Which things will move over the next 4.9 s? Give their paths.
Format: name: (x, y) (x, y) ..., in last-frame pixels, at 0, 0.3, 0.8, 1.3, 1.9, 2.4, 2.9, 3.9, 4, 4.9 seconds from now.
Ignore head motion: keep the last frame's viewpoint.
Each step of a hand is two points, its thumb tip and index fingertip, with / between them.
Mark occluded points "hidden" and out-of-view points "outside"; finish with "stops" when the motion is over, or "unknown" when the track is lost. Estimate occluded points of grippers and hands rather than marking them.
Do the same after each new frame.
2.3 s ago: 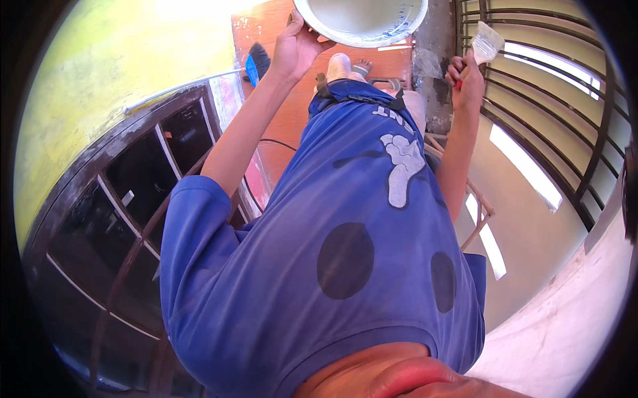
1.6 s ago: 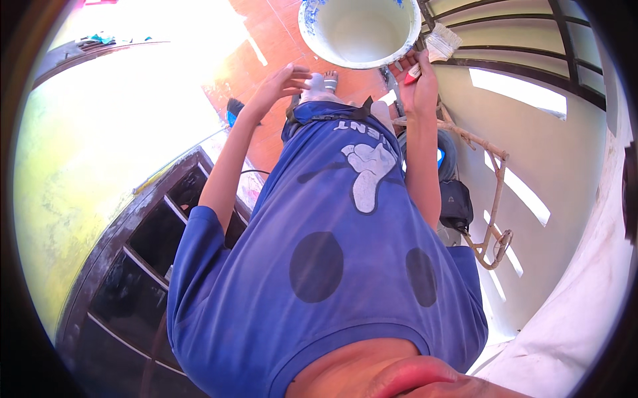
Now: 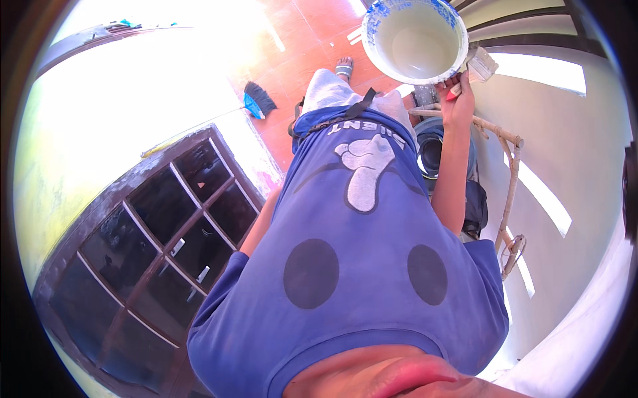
white paint bucket with blue marks: (415, 39) (424, 44) (430, 44) (436, 56) (433, 51) (413, 44) (412, 66) (428, 77) (427, 76) (440, 43)
paintbrush with red-tipped handle: (476, 71) (481, 84) (485, 86) (489, 100) (489, 89) (475, 76) (469, 109) (454, 141) (453, 139) (464, 118)
left hand: (304, 175)/(303, 169) (303, 171)/(303, 161) (293, 152)/(297, 146) (297, 151)/(290, 142) (297, 163)/(296, 164) (299, 165)/(301, 162) (354, 125)/(358, 126) (344, 130)/(349, 127) (343, 127)/(347, 124) outside/(413, 17)
right hand: (465, 73)/(455, 63) (472, 86)/(464, 76) (475, 88)/(467, 76) (480, 99)/(473, 88) (479, 90)/(471, 79) (466, 79)/(456, 71) (462, 116)/(456, 101) (448, 139)/(448, 127) (447, 137)/(447, 124) (456, 113)/(455, 100)

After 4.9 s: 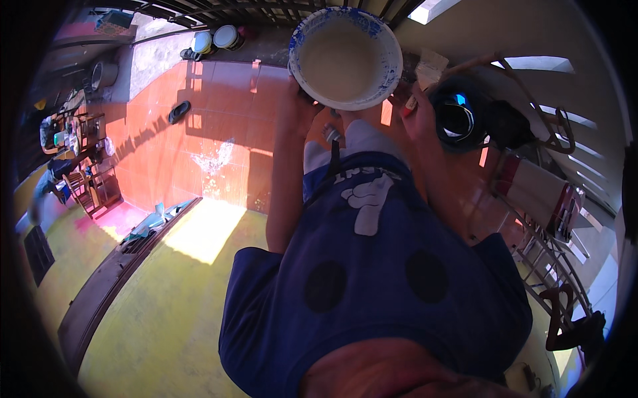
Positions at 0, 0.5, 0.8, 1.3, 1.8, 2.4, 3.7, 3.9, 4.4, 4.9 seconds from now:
white paint bucket with blue marks: (345, 60) (330, 26) (334, 5) outside outside (301, 16) (287, 42) (288, 43) (293, 42) (308, 29)
paintbrush with red-tipped handle: (426, 78) (335, 30) (334, 14) outside (415, 5) (395, 11) (387, 15) (381, 24) (383, 19) outside
left hand: (286, 74)/(309, 69) (290, 49)/(308, 50) (294, 29)/(313, 29) outside/(298, 4) (295, 7)/outside (286, 38)/(268, 15) (270, 44)/(262, 35) (269, 35)/(263, 38) (274, 32)/(267, 37) (284, 26)/(277, 25)
right hand: (417, 83)/(405, 75) (349, 40)/(350, 37) (333, 23)/(332, 18) outside/(370, 6) (413, 21)/(415, 20) (389, 19)/(391, 20) (385, 20)/(385, 21) (379, 28)/(378, 31) (383, 19)/(383, 22) outside

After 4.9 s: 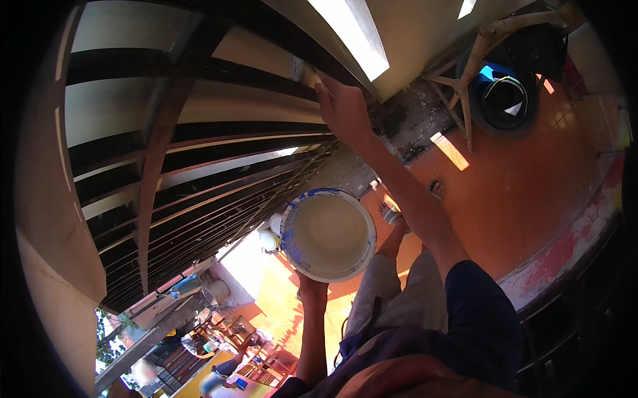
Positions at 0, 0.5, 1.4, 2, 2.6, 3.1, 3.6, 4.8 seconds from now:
white paint bucket with blue marks: (328, 235) (341, 249) (323, 262) (313, 241) (315, 223) (324, 233) (317, 233) (307, 240)
paintbrush with red-tipped handle: (309, 77) (275, 62) (184, 21) (177, 8) outside outside outside (152, 40)
left hand: (310, 265)/(304, 256) (328, 287)/(317, 268) (308, 315)/(309, 279) (293, 294)/(294, 260) (287, 274)/(298, 243) (289, 277)/(299, 250) (287, 278)/(299, 247) (277, 283)/(292, 253)
right hand: (318, 83)/(319, 79) (291, 75)/(293, 66) (188, 16)/(216, 14) (162, 11)/(201, 1) unknown

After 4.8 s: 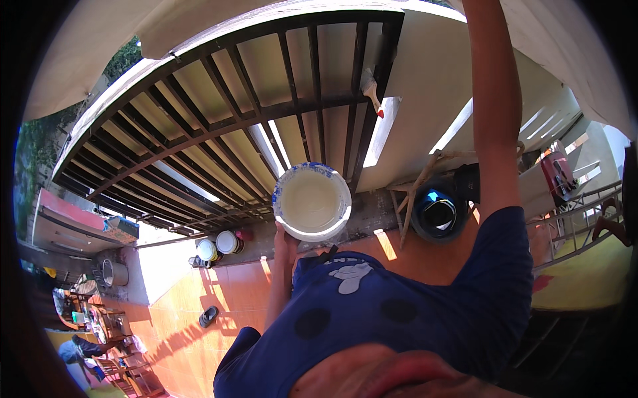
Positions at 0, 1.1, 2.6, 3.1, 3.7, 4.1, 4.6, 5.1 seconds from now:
white paint bucket with blue marks: (312, 202) (311, 207) (301, 197) (296, 200) (300, 201) (307, 196) stops
paintbrush with red-tipped handle: (371, 91) (371, 91) (371, 91) (371, 84) (369, 82) (360, 45) (365, 77) (371, 80)
large white cloth sheet: (553, 55) outside outside stops
left hand: (276, 221)/(290, 213) (277, 226)/(291, 218) (272, 236)/(281, 221) (271, 235)/(275, 221) (278, 227)/(274, 218) (281, 217)/(279, 208) (282, 213)/(280, 205) unknown
right hand: outside outside (415, 28)/(408, 36) (372, 88)/(375, 95) (365, 97)/(367, 97) (361, 51)/(363, 53) (354, 83)/(359, 86) (356, 91)/(362, 92)

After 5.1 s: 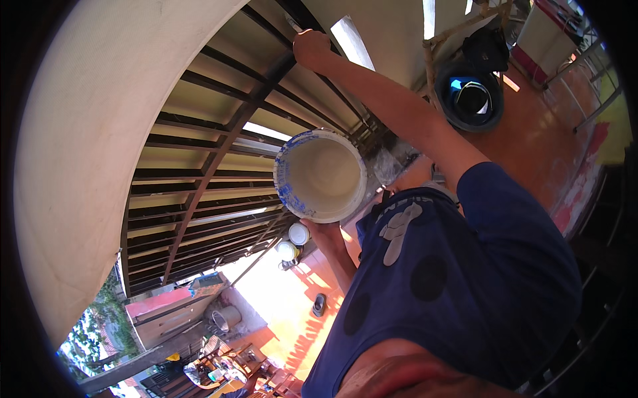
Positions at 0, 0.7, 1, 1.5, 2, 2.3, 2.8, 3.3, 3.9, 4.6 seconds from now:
white paint bucket with blue marks: (319, 172) (315, 176) (319, 173) (327, 165) (337, 153) (336, 155) (350, 150) (359, 144) (385, 128) (498, 154)
paintbrush with red-tipped handle: (295, 26) (295, 28) (289, 26) (279, 24) (286, 37) (335, 32) outside (340, 43) (394, 75) (548, 156)
right hand: (293, 46)/(300, 42) (282, 48)/(291, 39) (250, 16)/(252, 11) (282, 38)/(286, 40) (294, 43)/(292, 47) (351, 33)/(342, 37) outside (342, 40)/(342, 44) (399, 80)/(402, 93) (545, 162)/(532, 156)

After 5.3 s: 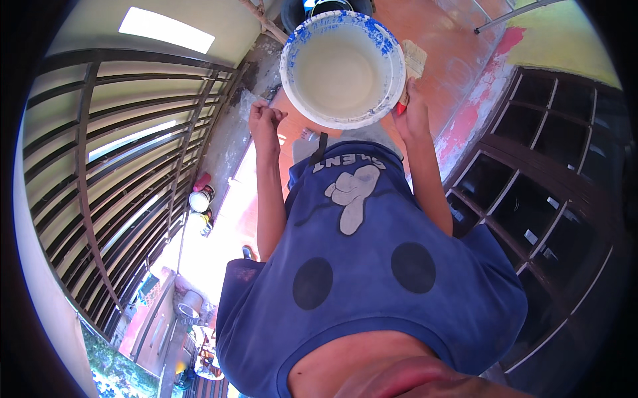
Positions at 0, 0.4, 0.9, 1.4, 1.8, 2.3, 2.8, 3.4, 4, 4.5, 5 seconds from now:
white paint bucket with blue marks: (343, 70) (352, 47) (366, 24) (340, 16) (291, 23) (273, 10) (291, 2) (275, 24) (272, 28) (272, 22) (275, 17)
paintbrush with red-tipped handle: (412, 69) (409, 26) (403, 5) outside (328, 29) (270, 37) (284, 22) (307, 2) (301, 23) (315, 20) (328, 12)
left hand: (269, 108)/(271, 101) (275, 47)/(299, 45) (319, 8)/(315, 17) (331, 5)/(338, 17) (286, 15)/(299, 17) (279, 14)/(290, 11) (291, 3)/outside (264, 17)/(276, 9) (256, 23)/(268, 15) (240, 23)/(252, 15) (238, 19)/(250, 10)
right hand: (414, 78)/(394, 67) (414, 38)/(394, 37) (408, 12)/(393, 16) outside/(374, 2) (345, 33)/(352, 38) (268, 53)/(271, 49) (292, 31)/(297, 32) (333, 11)/(328, 7) (327, 25)/(320, 22) (341, 22)/(327, 14) (352, 11)/(337, 4)

